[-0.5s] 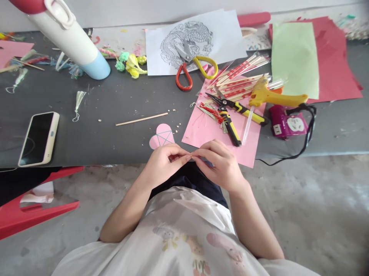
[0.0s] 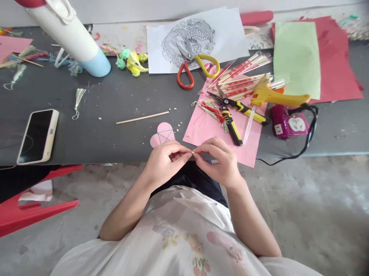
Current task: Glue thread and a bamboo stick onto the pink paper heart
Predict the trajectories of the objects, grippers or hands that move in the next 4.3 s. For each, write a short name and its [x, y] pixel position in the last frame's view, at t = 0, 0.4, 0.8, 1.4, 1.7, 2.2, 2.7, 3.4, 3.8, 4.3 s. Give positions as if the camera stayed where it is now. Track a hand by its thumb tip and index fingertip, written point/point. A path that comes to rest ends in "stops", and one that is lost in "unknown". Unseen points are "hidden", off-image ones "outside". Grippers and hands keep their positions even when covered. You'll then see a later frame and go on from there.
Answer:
tiny bamboo piece: [193, 153] [193, 149] [189, 137] stops
left hand: [191, 153]/[192, 156] [190, 150]/[190, 152] [182, 144]/[184, 143] [181, 138]/[186, 137] [181, 138]/[187, 138] [182, 137]/[186, 138] [182, 138]/[187, 137] [182, 137]/[186, 138] [182, 138]/[187, 137] [183, 140]/[187, 142]
right hand: [196, 154]/[194, 153] [199, 149]/[195, 149] [196, 131]/[195, 136] [193, 139]/[194, 144] [192, 138]/[195, 144] [190, 137]/[192, 140] [190, 137]/[193, 141] [191, 142]/[190, 140] [192, 142]/[191, 140] [194, 137]/[192, 139]

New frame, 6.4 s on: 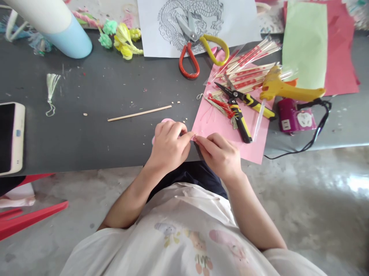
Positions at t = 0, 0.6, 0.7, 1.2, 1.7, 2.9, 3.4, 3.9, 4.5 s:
yellow hot glue gun: [279, 88] [279, 88] [279, 88] [279, 88] [279, 88] [279, 88] [281, 86] [273, 84] [312, 84]
right hand: [200, 142]/[195, 138] [206, 142]/[199, 138] [207, 144]/[201, 140] [203, 143]/[196, 136] [203, 143]/[196, 136] [243, 120]/[255, 112] [273, 89]/[297, 85] [268, 90]/[288, 85] [306, 101]/[321, 90]

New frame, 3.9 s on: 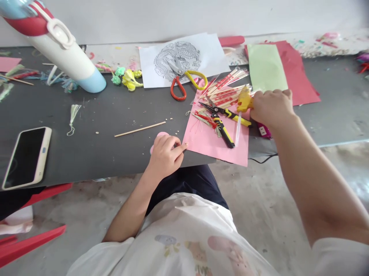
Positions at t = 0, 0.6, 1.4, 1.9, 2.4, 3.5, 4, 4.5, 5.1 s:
yellow hot glue gun: [247, 100] [272, 99] [254, 140] [231, 156] [223, 157] [214, 155] [212, 156] stops
left hand: [181, 149]/[188, 147] [179, 148]/[188, 146] [179, 148]/[188, 147] [180, 149]/[188, 148] [180, 150]/[189, 147] [179, 150]/[186, 150] [179, 149]/[183, 152] stops
right hand: [244, 105]/[259, 100] [272, 112]/[282, 102] [251, 154]/[251, 143] [231, 169]/[224, 175] [223, 171]/[216, 177] [217, 168]/[211, 174] [214, 167]/[209, 173] [214, 168]/[210, 176] [214, 169]/[211, 176]

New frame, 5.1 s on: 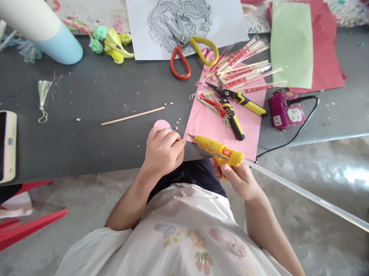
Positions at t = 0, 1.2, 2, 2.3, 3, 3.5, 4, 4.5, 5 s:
yellow hot glue gun: [220, 153] [221, 155] [229, 154] [229, 154] [230, 154] [230, 141] [232, 135] [232, 127] [229, 127]
left hand: [180, 142]/[185, 145] [181, 142]/[186, 144] [182, 141]/[191, 140] [184, 141]/[189, 141] [184, 142]/[191, 140] [183, 141]/[191, 140] [182, 140]/[186, 139] [189, 136]/[182, 141] [187, 135]/[184, 139]
right hand: [221, 165]/[215, 171] [221, 168]/[210, 169] [229, 168]/[216, 171] [230, 168]/[219, 174] [230, 168]/[217, 170] [229, 156]/[214, 151] [230, 148]/[216, 150] [230, 138]/[216, 147] [229, 139]/[218, 155]

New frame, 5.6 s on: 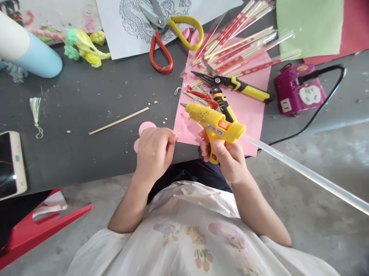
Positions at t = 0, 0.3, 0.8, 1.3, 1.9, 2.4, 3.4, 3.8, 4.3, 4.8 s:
left hand: [174, 138]/[173, 143] [175, 139]/[174, 144] [172, 144]/[179, 142] [173, 143]/[180, 139] [174, 144]/[180, 139] [174, 143]/[180, 137] [173, 146]/[180, 140] stops

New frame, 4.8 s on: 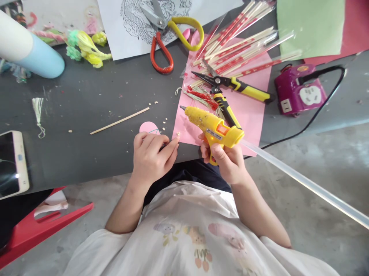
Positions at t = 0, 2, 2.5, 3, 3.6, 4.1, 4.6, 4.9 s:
yellow hot glue gun: [214, 128] hidden hidden [206, 123] stops
left hand: [173, 146]/[180, 140] [178, 153]/[179, 150] stops

